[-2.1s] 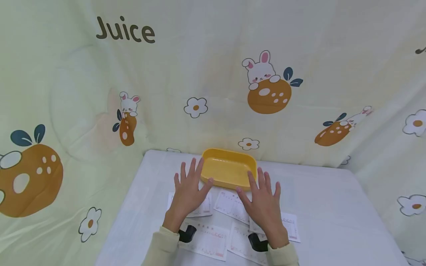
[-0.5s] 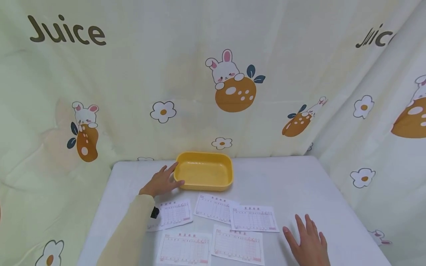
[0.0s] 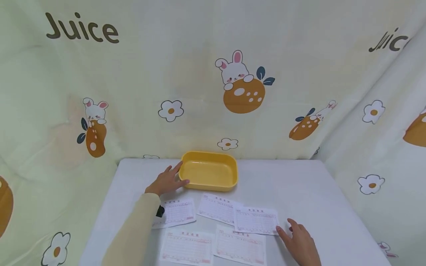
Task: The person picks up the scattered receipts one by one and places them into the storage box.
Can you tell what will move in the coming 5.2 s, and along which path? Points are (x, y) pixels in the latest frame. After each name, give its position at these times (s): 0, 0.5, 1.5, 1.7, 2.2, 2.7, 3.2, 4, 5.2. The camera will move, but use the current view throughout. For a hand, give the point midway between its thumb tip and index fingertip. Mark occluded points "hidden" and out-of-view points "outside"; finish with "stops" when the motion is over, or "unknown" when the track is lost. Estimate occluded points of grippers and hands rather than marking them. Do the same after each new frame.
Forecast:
white paper receipt: (256, 221) (256, 221) (256, 222) (257, 222) (257, 221) (257, 220) (261, 221) (263, 209) (218, 170)
right hand: (287, 222) (284, 225) (285, 227) (287, 226) (283, 214) (282, 207) (288, 209) (293, 196) (243, 157)

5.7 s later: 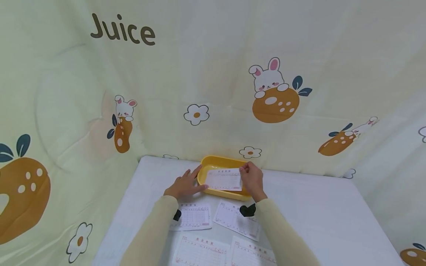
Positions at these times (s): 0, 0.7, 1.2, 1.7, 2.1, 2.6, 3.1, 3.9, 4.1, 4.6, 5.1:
white paper receipt: (235, 220) (235, 220) (235, 220) (235, 220) (235, 220) (235, 220) (235, 220) (242, 220) (244, 221) (248, 221) (250, 218)
right hand: (247, 168) (250, 170) (266, 171) (275, 178) (275, 190) (272, 203) (269, 213) (271, 214) (273, 214) (277, 212) (279, 208)

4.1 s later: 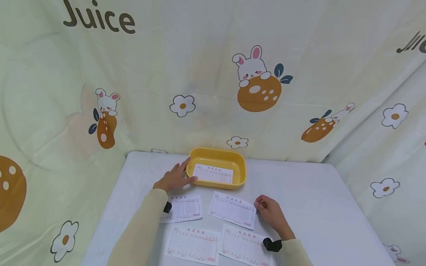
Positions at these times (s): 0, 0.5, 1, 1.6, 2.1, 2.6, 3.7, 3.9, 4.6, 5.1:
white paper receipt: (233, 210) (237, 209) (239, 205) (240, 195) (236, 180) (230, 166) (216, 166) (215, 168) stops
right hand: (261, 201) (264, 199) (266, 195) (269, 187) (265, 173) (259, 159) (241, 158) (239, 160) (237, 162) (242, 161)

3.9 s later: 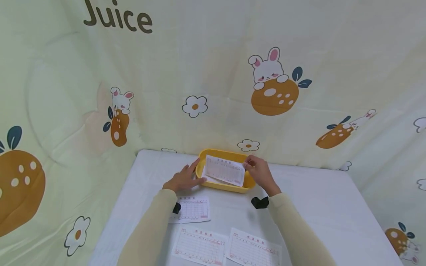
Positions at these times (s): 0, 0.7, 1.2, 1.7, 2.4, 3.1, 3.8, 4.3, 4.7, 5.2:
white receipt with red print: (254, 250) (254, 250) (254, 250) (254, 250) (254, 250) (254, 250) (253, 250) (256, 250) (259, 248) (262, 237)
right hand: (250, 163) (248, 166) (252, 165) (262, 167) (273, 191) (282, 222) (283, 243) (287, 245) (290, 243) (294, 228)

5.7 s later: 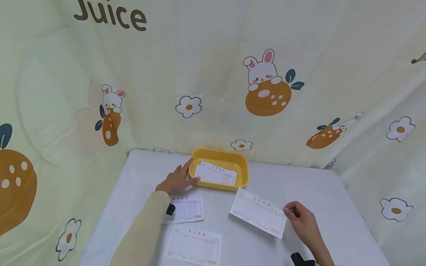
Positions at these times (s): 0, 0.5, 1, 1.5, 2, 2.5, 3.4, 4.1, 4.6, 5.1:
white receipt with red print: (258, 213) (259, 189) (254, 175) (240, 164) (226, 166) (220, 170) (218, 175) stops
right hand: (289, 206) (290, 187) (285, 172) (269, 160) (253, 158) (245, 162) (243, 164) (237, 169) (227, 180) (225, 207)

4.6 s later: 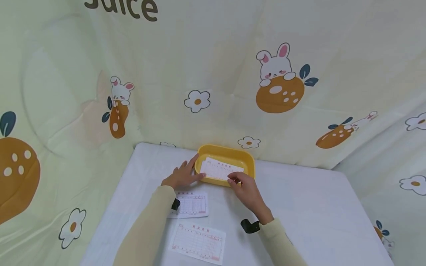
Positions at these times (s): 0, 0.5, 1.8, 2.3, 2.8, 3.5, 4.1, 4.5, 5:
white receipt with red print: (198, 242) (198, 242) (196, 241) (196, 239) (197, 237) (205, 234) (233, 207) (241, 186) (246, 163)
right hand: (234, 178) (232, 205) (230, 231) (230, 232) (230, 231) (238, 225) (261, 203) (270, 185) (273, 165)

